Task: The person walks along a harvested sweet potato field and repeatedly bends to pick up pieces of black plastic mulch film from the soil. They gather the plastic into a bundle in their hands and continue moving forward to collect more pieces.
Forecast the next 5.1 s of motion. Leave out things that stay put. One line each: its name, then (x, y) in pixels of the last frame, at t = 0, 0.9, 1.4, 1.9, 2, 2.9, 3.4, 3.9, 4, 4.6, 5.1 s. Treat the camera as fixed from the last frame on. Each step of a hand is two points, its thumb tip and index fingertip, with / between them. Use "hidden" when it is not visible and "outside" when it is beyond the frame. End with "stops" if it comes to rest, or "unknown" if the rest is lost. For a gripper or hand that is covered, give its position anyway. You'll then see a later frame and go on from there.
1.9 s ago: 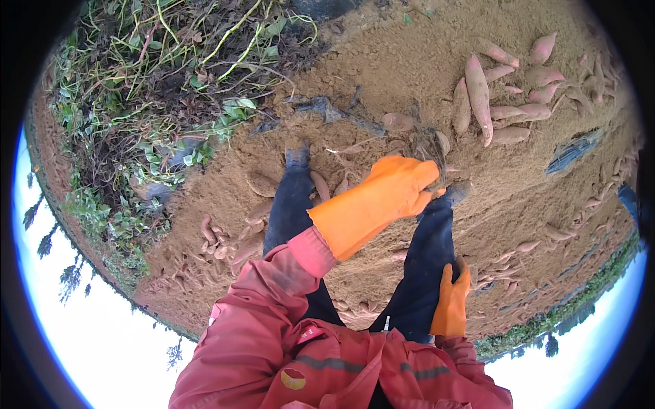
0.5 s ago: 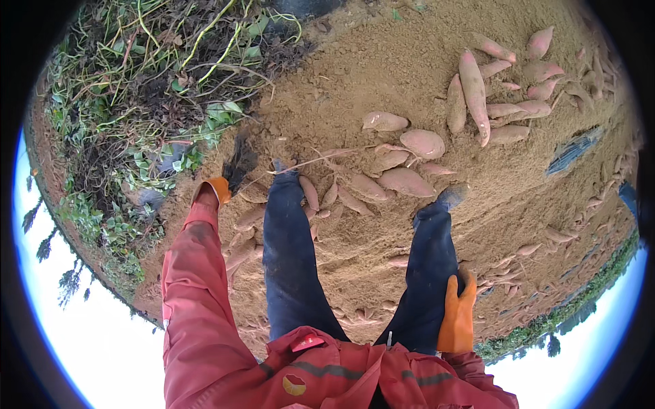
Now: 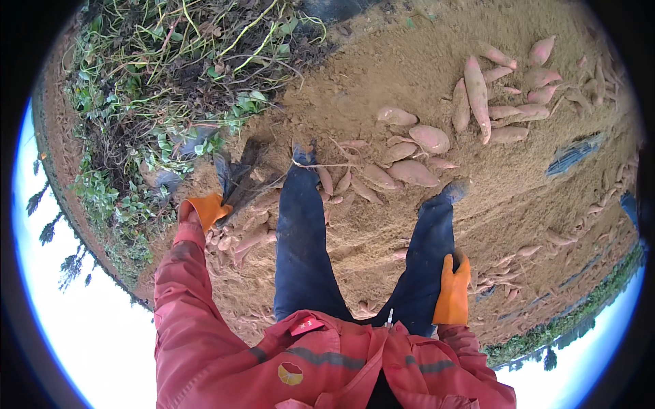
crumpled black plastic mulch film: (237, 176) (186, 280) (268, 143) (352, 81) (354, 79) (584, 142) (552, 310) (568, 284) (581, 272) (579, 173) (559, 155)
wide blue-black plastic mulch strip: (573, 154) (573, 154) (573, 154) (573, 154) (573, 154) (573, 154) (573, 154) (573, 154) (573, 154) (573, 154) (574, 140)
left hand: (232, 208)/(220, 209) (164, 342)/(162, 339) (277, 130)/(267, 128) (343, 106)/(337, 96) (343, 108)/(341, 96) (598, 139)/(586, 114) (547, 323)/(547, 318) (564, 304)/(561, 293) (583, 285)/(583, 273) (588, 184)/(597, 172) (591, 190)/(596, 178)
right hand: (450, 256)/(458, 249) (445, 246)/(454, 240) (449, 259)/(456, 253) (457, 272)/(466, 266) (457, 271)/(466, 265) (445, 260)/(455, 256) (547, 318)/(551, 298) (564, 284)/(566, 278) (576, 272)/(578, 266) (582, 181)/(579, 181) (557, 145)/(558, 153)

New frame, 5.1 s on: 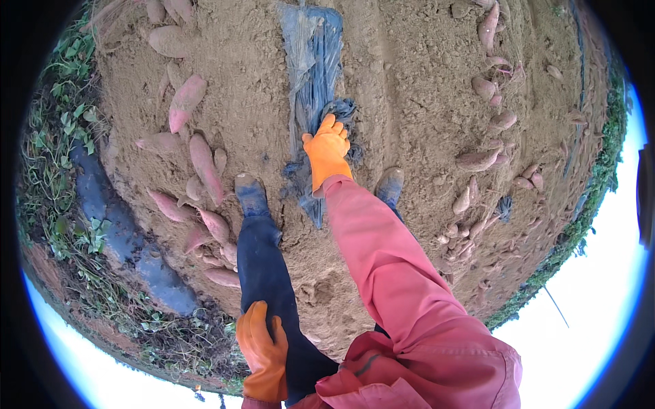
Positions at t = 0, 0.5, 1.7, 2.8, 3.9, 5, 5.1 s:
crumpled black plastic mulch film: (333, 123) (343, 223) hidden hidden hidden hidden hidden
wide blue-black plastic mulch strip: (312, 82) (337, 126) hidden hidden hidden hidden hidden
left hand: (275, 319)/(262, 305) (278, 305)/(266, 292) (316, 349)/(298, 339) unknown
right hand: (308, 138)/(331, 121) (349, 217)/(347, 195) unknown

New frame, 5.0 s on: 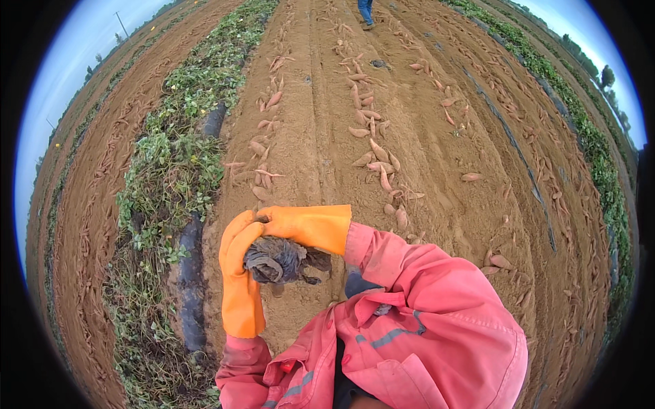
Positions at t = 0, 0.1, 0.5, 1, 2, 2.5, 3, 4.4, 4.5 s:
crumpled black plastic mulch film: (276, 260) (257, 251) (222, 232) (268, 226) (263, 223) (322, 241) (370, 253) hidden hidden
left hand: (256, 242)/(253, 225) (220, 221)/(226, 211) (201, 222)/(200, 215) (244, 210)/(244, 202) (258, 222)/(246, 211) (321, 263)/(313, 242) (302, 279)/(294, 268) (291, 290)/(292, 296) (295, 283)/(294, 289)
right hand: (256, 233)/(247, 236) (260, 241)/(242, 241) (290, 270)/(295, 268) (281, 254)/(272, 248) (306, 258)/(302, 258) (325, 246)/(316, 254) (377, 257)/(372, 252) (436, 237)/(438, 241) (430, 224)/(431, 228)

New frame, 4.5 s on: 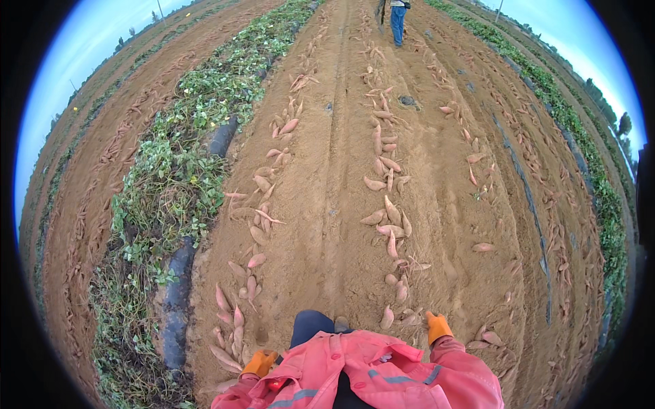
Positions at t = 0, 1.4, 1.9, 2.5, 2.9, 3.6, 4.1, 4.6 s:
left hand: (278, 357)/(276, 359) (279, 226)/(279, 234) (281, 163)/(283, 172) (284, 142)/(285, 150) (260, 153)/(261, 160) (235, 155)/(232, 160) (243, 166)/(236, 168) (243, 155)/(243, 156)
right hand: (429, 313)/(429, 314) (388, 203)/(390, 210) (370, 125)/(373, 132) (351, 138)/(355, 144) (349, 124)/(357, 125) (306, 116)/(313, 118) (318, 132)/(324, 128) (318, 129)/(324, 125)

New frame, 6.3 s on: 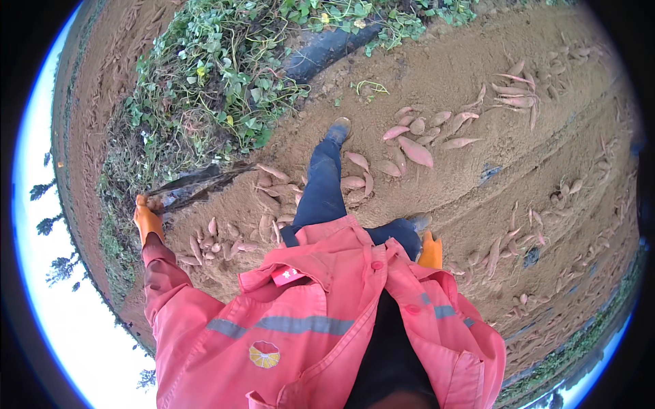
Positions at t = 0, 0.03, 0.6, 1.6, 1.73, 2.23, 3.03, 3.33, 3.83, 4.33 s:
long muddy black plastic mulch strip: (194, 185) (190, 188) (204, 82) (451, 84) (439, 126) (448, 216) (512, 237) (525, 186) (525, 174) (533, 160)
left hand: (139, 195)/(149, 195) (133, 192)/(143, 191) (143, 8)/(171, 1) (604, 163)/(587, 140) (558, 155)/(544, 142) (515, 270)/(509, 258) (583, 303)/(574, 304) (613, 241)/(607, 243) (589, 260)/(587, 256) (583, 218)/(584, 208)
right hand: (422, 236)/(427, 233) (424, 232)/(428, 230) (447, 210)/(450, 210) (449, 217)/(455, 208) (449, 245)/(456, 240) (478, 298)/(480, 293) (579, 291)/(582, 275) (590, 278)/(583, 251) (584, 229)/(581, 221) (607, 246)/(603, 234)

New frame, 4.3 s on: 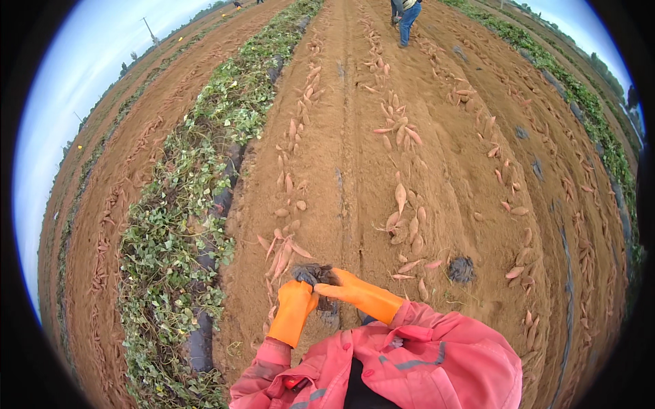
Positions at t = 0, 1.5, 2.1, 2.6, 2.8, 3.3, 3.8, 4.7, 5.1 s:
long muddy black plastic mulch strip: (317, 281) (463, 271) stops
torn blue-black plastic mulch piece: (330, 313) (330, 313) (330, 313) (330, 313) (330, 313) (329, 308) (322, 304) (352, 248) (370, 221)
left hand: (318, 292)/(308, 288) (315, 350)/(308, 350) (345, 378)/(340, 380) (354, 365)/(342, 361) (349, 364)/(338, 360) (347, 363)/(338, 359) (354, 361)/(344, 358) (342, 370)/(331, 368) (329, 335)/(318, 331)
right hand: (322, 285)/(315, 283) (414, 285)/(418, 283) (373, 310)/(380, 304) (350, 317)/(359, 313) (340, 311)/(354, 308) (332, 305)/(343, 303) (328, 306)/(343, 299) (378, 227)/(375, 229) (398, 211)/(394, 211)

